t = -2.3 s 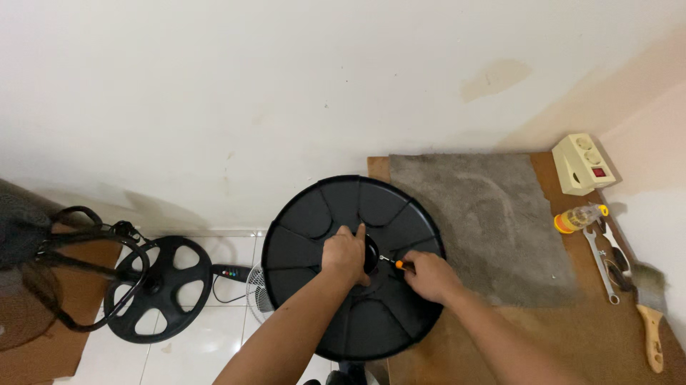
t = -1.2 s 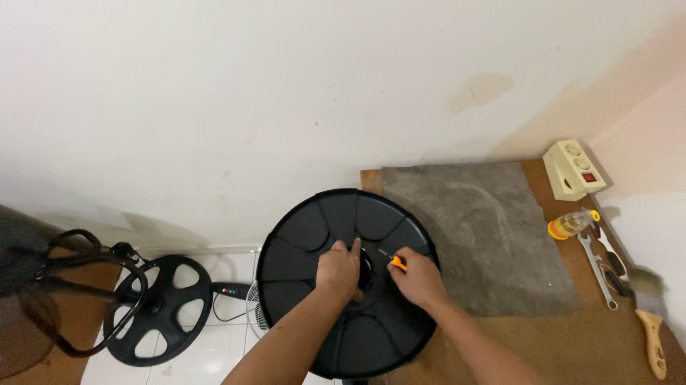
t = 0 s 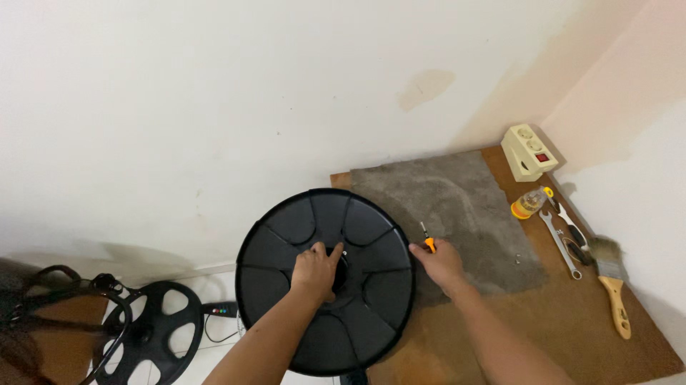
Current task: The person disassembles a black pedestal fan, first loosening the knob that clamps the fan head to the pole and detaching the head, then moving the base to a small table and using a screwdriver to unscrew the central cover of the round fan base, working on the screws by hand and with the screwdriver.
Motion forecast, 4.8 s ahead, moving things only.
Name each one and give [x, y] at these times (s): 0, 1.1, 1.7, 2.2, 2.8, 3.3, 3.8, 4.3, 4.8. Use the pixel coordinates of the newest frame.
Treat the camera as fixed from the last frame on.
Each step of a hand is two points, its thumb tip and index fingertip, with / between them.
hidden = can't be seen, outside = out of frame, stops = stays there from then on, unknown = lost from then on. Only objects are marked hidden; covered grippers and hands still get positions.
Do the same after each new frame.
orange and black screwdriver: [430, 243] [405, 269] [365, 262] [356, 266] [355, 268] hidden hidden hidden hidden
left hand: [329, 301]/[337, 242] [350, 291]/[324, 241] [349, 294]/[331, 241] stops
right hand: [414, 247]/[425, 252] [403, 273]/[407, 261] [366, 263]/[366, 258] [361, 258]/[368, 261] [357, 256]/[366, 255] [356, 257]/[367, 257] [356, 264]/[353, 260] [343, 261]/[349, 255] [344, 257]/[348, 249]

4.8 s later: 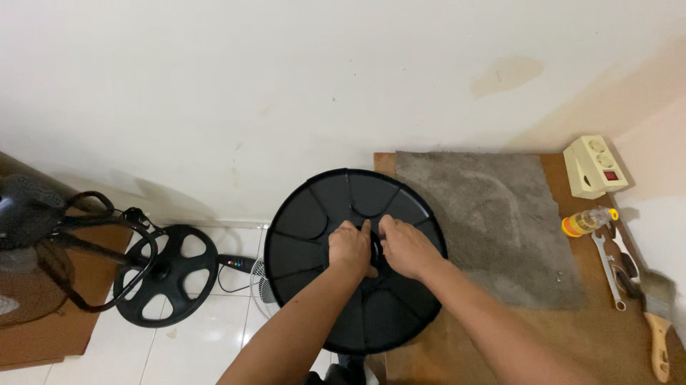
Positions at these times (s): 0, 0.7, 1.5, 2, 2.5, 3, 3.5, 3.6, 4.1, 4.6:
right hand: [381, 238]/[385, 231] [381, 243]/[380, 235] [387, 245]/[387, 237] [392, 241]/[390, 233] [396, 245]/[392, 238] [385, 245]/[386, 238] [386, 240]/[393, 235] [388, 239]/[395, 235] [383, 237]/[396, 235] [386, 249]/[383, 245]

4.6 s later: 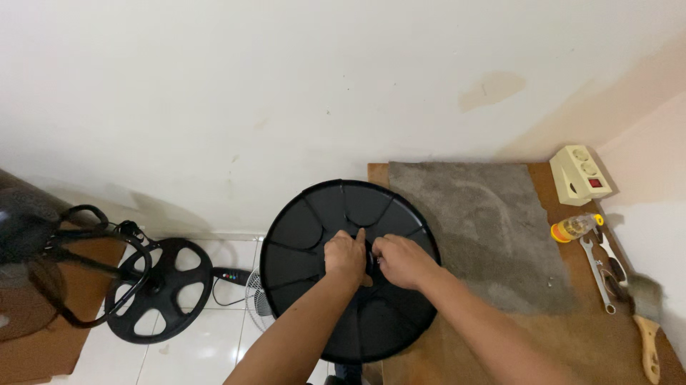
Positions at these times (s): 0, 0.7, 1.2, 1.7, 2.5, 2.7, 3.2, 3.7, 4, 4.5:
round black fan base: [350, 272] [351, 271] [350, 272] [350, 272] [352, 274] [351, 277] [351, 277] [345, 275] [349, 284] [345, 299]
orange and black screwdriver: [379, 259] [376, 253] [379, 251] [381, 248] [393, 259] [379, 267] [380, 275] [499, 263] [555, 285] [528, 264]
left hand: [368, 289]/[359, 226] [367, 290]/[359, 227] [367, 290]/[360, 228] [368, 289]/[361, 226] [366, 291]/[359, 229] [365, 294]/[355, 233] [362, 295]/[354, 235] [360, 294]/[358, 234] [353, 302]/[361, 250] [340, 315]/[366, 264]
right hand: [380, 259]/[378, 255] [378, 253]/[382, 243] [375, 250]/[378, 240] [382, 249]/[382, 238] [386, 266]/[391, 257] [381, 273]/[378, 261] [386, 279]/[382, 265] [490, 259]/[500, 262] [542, 292]/[544, 298] [514, 267]/[509, 266]

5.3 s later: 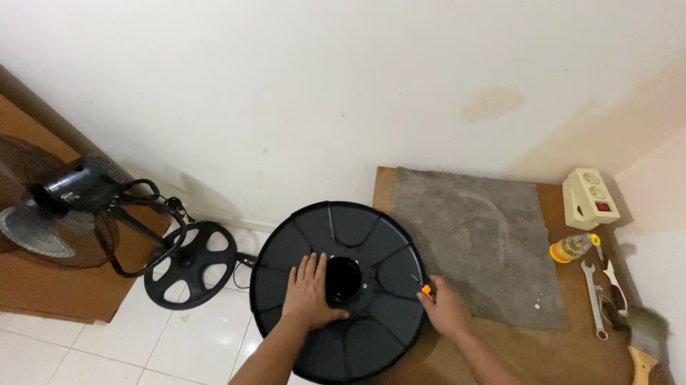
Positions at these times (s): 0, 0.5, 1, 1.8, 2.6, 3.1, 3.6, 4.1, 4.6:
orange and black screwdriver: [426, 289] [432, 278] [382, 286] [380, 288] [380, 282] [375, 282] [374, 285] [376, 288] [380, 287]
left hand: [345, 317]/[319, 252] [357, 309]/[340, 252] [355, 313]/[345, 252] stops
right hand: [420, 294]/[433, 278] [425, 290]/[443, 273] [380, 279]/[389, 280] [377, 280]/[386, 281] [370, 275]/[384, 286] [368, 277]/[382, 286] [373, 277]/[381, 275] [374, 274]/[391, 288] [376, 276]/[393, 284]

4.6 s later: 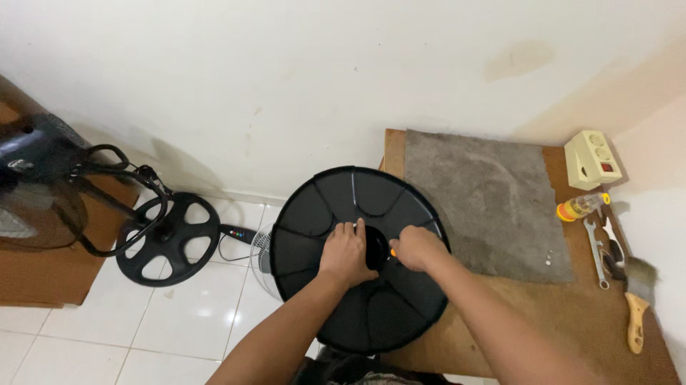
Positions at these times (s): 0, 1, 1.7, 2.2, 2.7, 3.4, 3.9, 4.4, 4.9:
right hand: [391, 242]/[405, 248] [392, 241]/[407, 245] [396, 240]/[410, 248] [397, 241]/[412, 250] [397, 238]/[409, 249] [391, 252]/[401, 253] [385, 248]/[392, 243] stops

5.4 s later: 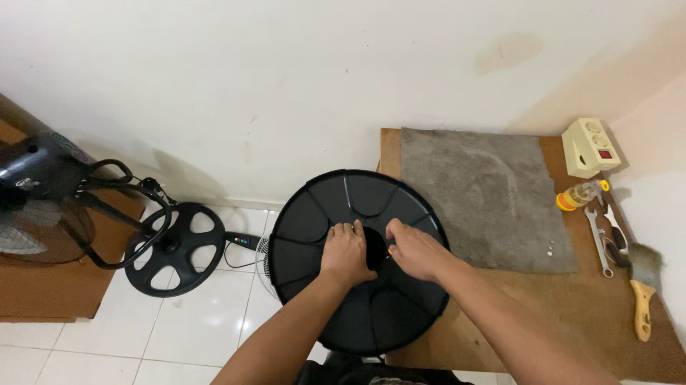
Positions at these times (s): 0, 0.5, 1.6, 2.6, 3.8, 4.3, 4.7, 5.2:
orange and black screwdriver: [389, 255] [388, 254] [392, 248] [390, 248] [388, 253] [403, 251] stops
right hand: [391, 245]/[393, 234] [387, 240]/[394, 235] [385, 252]/[390, 241] [388, 249]/[392, 239] [389, 248]/[392, 244] [409, 250]/[412, 247] [409, 257]/[409, 249] [405, 255]/[406, 248]

